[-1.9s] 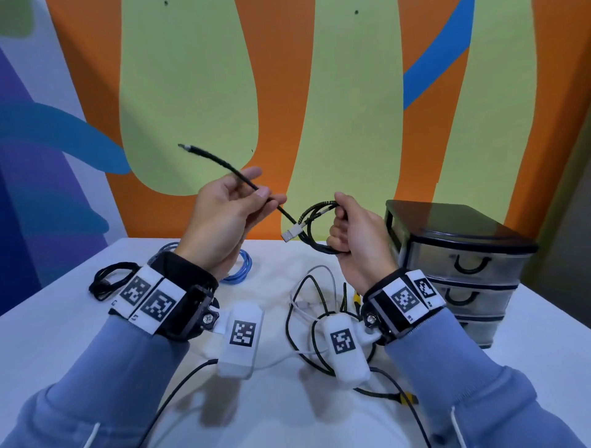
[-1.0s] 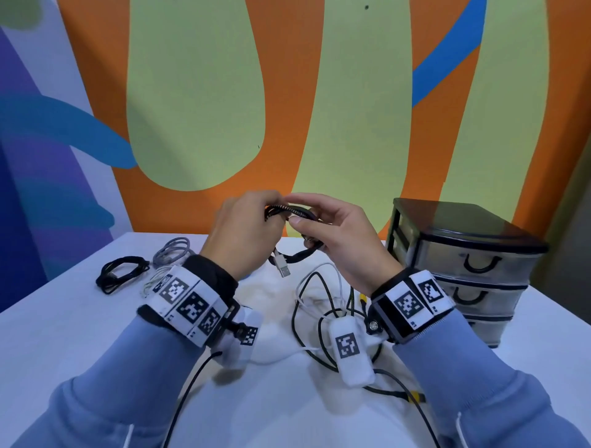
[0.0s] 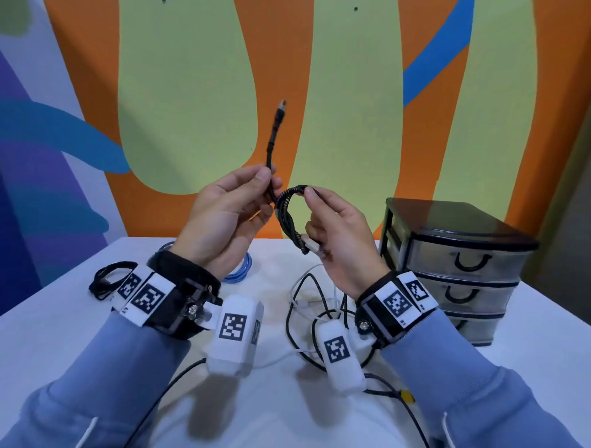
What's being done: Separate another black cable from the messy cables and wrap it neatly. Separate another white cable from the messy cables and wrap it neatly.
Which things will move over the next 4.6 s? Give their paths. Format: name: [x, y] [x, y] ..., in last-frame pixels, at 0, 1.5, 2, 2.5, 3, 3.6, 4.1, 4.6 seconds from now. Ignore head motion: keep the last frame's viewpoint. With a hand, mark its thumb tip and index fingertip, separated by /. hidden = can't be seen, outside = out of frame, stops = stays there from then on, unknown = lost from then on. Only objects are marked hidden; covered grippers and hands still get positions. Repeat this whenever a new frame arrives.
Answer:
black braided cable with silver plugs: [290, 214] [262, 213] [280, 211] [215, 296] [234, 300] stops
white USB cable: [309, 303] [309, 303] [309, 303] [311, 301] [309, 305] [306, 290] [265, 160] [229, 167]
left hand: [269, 178]/[272, 170] [248, 205]/[242, 199] [271, 209]/[262, 189] [218, 282]/[229, 269] [302, 285]/[291, 291] [296, 235]/[288, 258] [203, 125]/[210, 149] [134, 146]/[142, 162]
right hand: [307, 195]/[298, 193] [294, 222]/[294, 198] [300, 206]/[308, 198] [302, 248]/[315, 261] [288, 251]/[306, 264] [299, 225]/[306, 246] [323, 195]/[325, 220] [338, 188]/[332, 203]

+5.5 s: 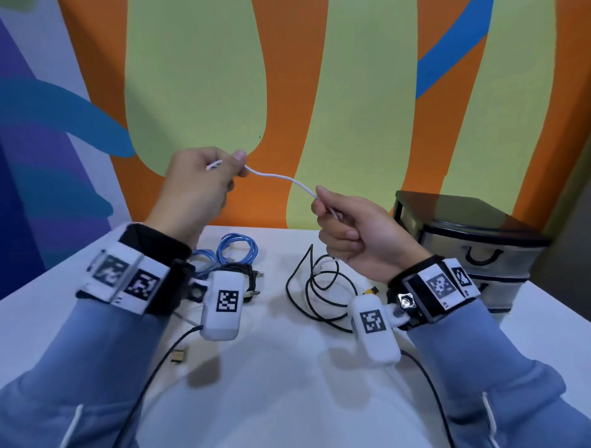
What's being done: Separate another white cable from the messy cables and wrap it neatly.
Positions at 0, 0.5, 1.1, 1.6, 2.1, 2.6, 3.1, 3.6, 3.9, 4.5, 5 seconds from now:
white USB cable: [277, 176] [335, 214] [321, 232] [342, 201] [325, 242] [344, 203] [315, 227] [311, 221] [311, 215] [308, 207] [309, 200]
left hand: [242, 148]/[243, 177] [320, 228]/[295, 252] [302, 185]/[276, 195] [331, 228]/[324, 243] [313, 213]/[291, 203] [322, 231]/[337, 216] [298, 197]/[297, 190] [298, 199]/[305, 193] [312, 208]/[302, 192] [304, 190]/[317, 173] [299, 180]/[309, 168]
right hand: [321, 187]/[321, 210] [336, 188]/[319, 184] [314, 204]/[299, 225] [343, 178]/[333, 169] [314, 212]/[311, 235] [344, 182]/[333, 175] [315, 200]/[323, 223] [316, 191]/[319, 214] [316, 189]/[303, 199] [320, 181]/[310, 202] [321, 179]/[316, 206]

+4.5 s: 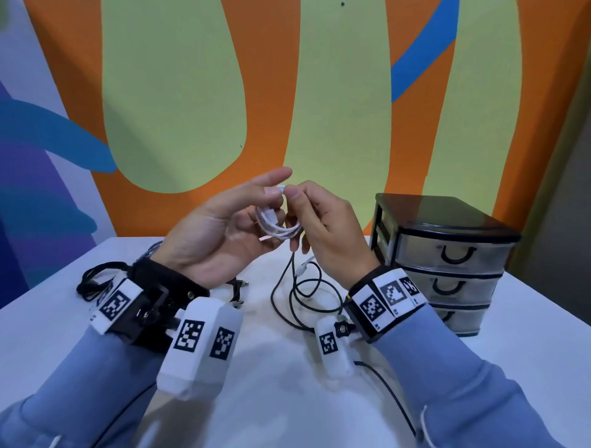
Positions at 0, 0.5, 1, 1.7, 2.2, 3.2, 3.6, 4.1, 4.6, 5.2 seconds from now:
white USB cable: [278, 216] [279, 209] [281, 215] [273, 220] [280, 227] [259, 214] [241, 200] [269, 200] [290, 222] [264, 196]
left hand: [276, 198]/[290, 181] [271, 189]/[283, 176] [274, 200]/[285, 199] [257, 188]/[264, 200] [281, 208]/[287, 214] [253, 187]/[265, 187] [227, 173]/[241, 175] [257, 194]/[261, 182] [287, 214]/[286, 203] [251, 189]/[251, 180]
right hand: [293, 189]/[285, 210] [296, 187]/[291, 214] [293, 190]/[290, 219] [282, 216]/[266, 218] [282, 227]/[296, 209] [280, 229]/[276, 235] [278, 224]/[270, 228] [275, 216]/[273, 219] [293, 228]/[284, 216] [281, 220]/[275, 216]

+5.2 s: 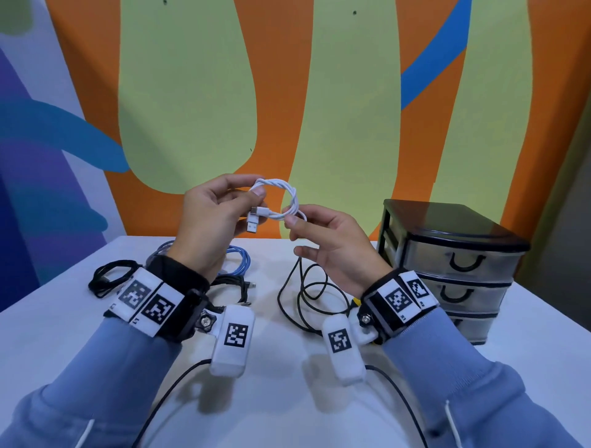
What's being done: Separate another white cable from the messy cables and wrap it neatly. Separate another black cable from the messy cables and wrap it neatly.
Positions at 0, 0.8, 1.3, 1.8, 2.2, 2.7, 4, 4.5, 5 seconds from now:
white USB cable: [274, 200] [253, 190] [258, 197] [260, 194] [275, 205] [304, 223] [276, 214] [274, 261] [271, 257]
black cable with yellow plugs: [311, 297] [311, 297] [311, 297] [311, 297] [311, 297] [311, 297] [311, 297] [327, 279] [325, 265]
left hand: [262, 192]/[262, 183] [246, 179]/[245, 171] [253, 185]/[256, 176] [249, 185]/[254, 178] [272, 198]/[272, 196] [293, 211]/[296, 207] [266, 207]/[255, 200] [264, 252]/[257, 249] [302, 207]/[312, 195]
right hand: [290, 223]/[285, 219] [301, 204]/[285, 226] [284, 239]/[276, 240] [297, 216]/[284, 219] [297, 213]/[308, 210] [303, 235]/[305, 213] [282, 245]/[299, 228] [315, 233]/[330, 249] [312, 207]/[314, 229]

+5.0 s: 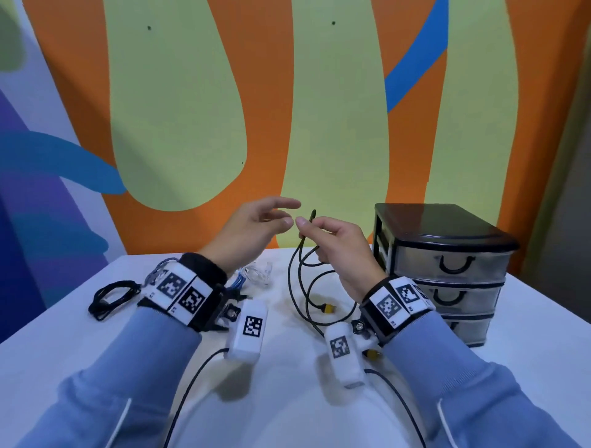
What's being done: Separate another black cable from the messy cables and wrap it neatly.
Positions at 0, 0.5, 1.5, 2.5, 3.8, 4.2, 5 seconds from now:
black cable with yellow plugs: [313, 277] [313, 284] [299, 263] [298, 238] [317, 246] [289, 249] [295, 241]
left hand: [291, 219]/[301, 206] [298, 225]/[287, 246] [338, 309]/[312, 319] [262, 215]/[257, 246] [319, 269]/[298, 285] [258, 194]/[262, 216] [280, 216]/[288, 209]
right hand: [300, 218]/[304, 240] [305, 201]/[308, 226] [321, 201]/[304, 208] [343, 180]/[321, 185] [327, 200]/[311, 197] [305, 215]/[286, 230] [310, 211]/[315, 229]

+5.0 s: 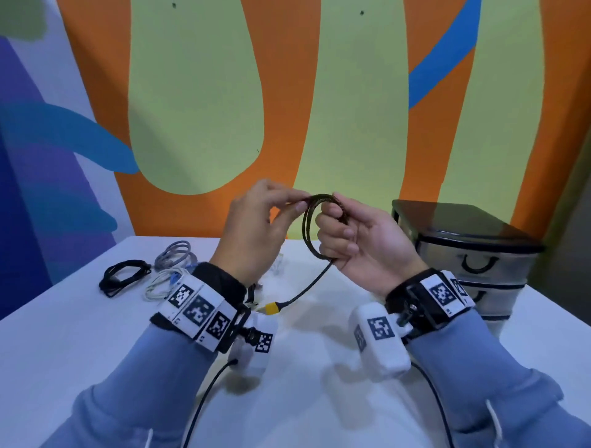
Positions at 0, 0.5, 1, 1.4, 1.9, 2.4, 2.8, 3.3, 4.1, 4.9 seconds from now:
black cable with yellow plugs: [321, 227] [324, 225] [322, 236] [317, 238] [326, 225] [327, 213] [310, 213] [306, 214] [312, 208] [334, 213]
left hand: [302, 204]/[309, 197] [303, 209]/[316, 219] [319, 238]/[319, 232] [316, 236]/[331, 219] [298, 213]/[308, 208] [299, 217]/[302, 207] [283, 210]/[297, 209] [296, 204]/[292, 185] [310, 206]/[310, 199] [341, 227]/[325, 196]
right hand: [332, 200]/[337, 218] [336, 197]/[344, 215] [332, 205]/[324, 233] [328, 204]/[320, 229] [348, 197]/[335, 220] [354, 191]/[343, 213] [336, 197]/[323, 218] [330, 201]/[316, 222] [341, 191]/[326, 214] [351, 190]/[339, 185]

